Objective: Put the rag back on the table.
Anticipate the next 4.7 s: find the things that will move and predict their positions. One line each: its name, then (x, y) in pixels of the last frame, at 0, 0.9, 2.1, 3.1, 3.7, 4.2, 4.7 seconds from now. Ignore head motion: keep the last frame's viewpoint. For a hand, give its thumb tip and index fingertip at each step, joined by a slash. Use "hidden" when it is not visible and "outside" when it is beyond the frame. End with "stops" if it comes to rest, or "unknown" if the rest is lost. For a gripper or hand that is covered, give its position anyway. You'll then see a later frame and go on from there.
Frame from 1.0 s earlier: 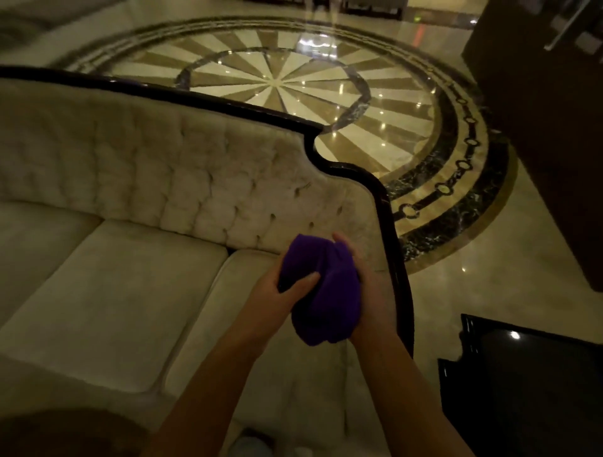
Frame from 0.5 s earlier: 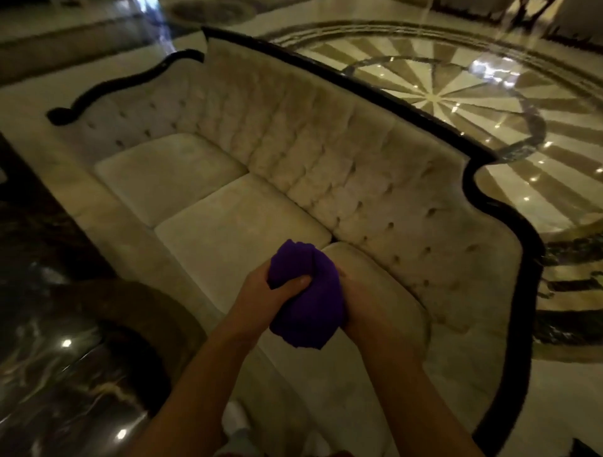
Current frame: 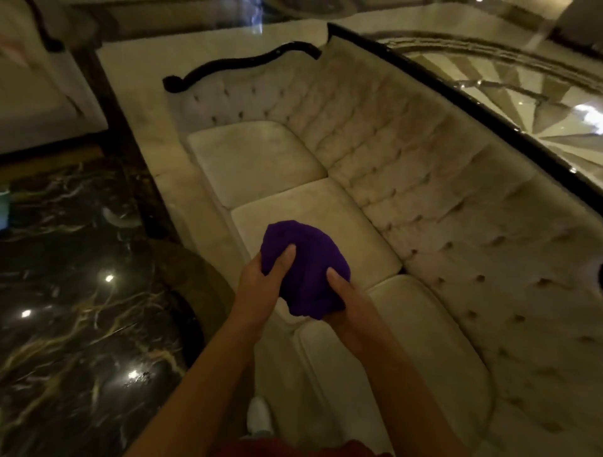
purple rag: (306, 269) (225, 186) (106, 205) (120, 299) (132, 319) (127, 320) (117, 314)
left hand: (296, 246)/(295, 237) (210, 164)/(208, 154) (77, 197)/(79, 200) (113, 315)/(108, 318) (130, 341)/(130, 345) (144, 316)/(132, 321) (133, 315)/(117, 329)
right hand: (321, 270)/(314, 263) (230, 180)/(232, 171) (107, 192)/(108, 193) (111, 295)/(111, 292) (123, 305)/(121, 300) (136, 309)/(122, 313) (129, 302)/(112, 305)

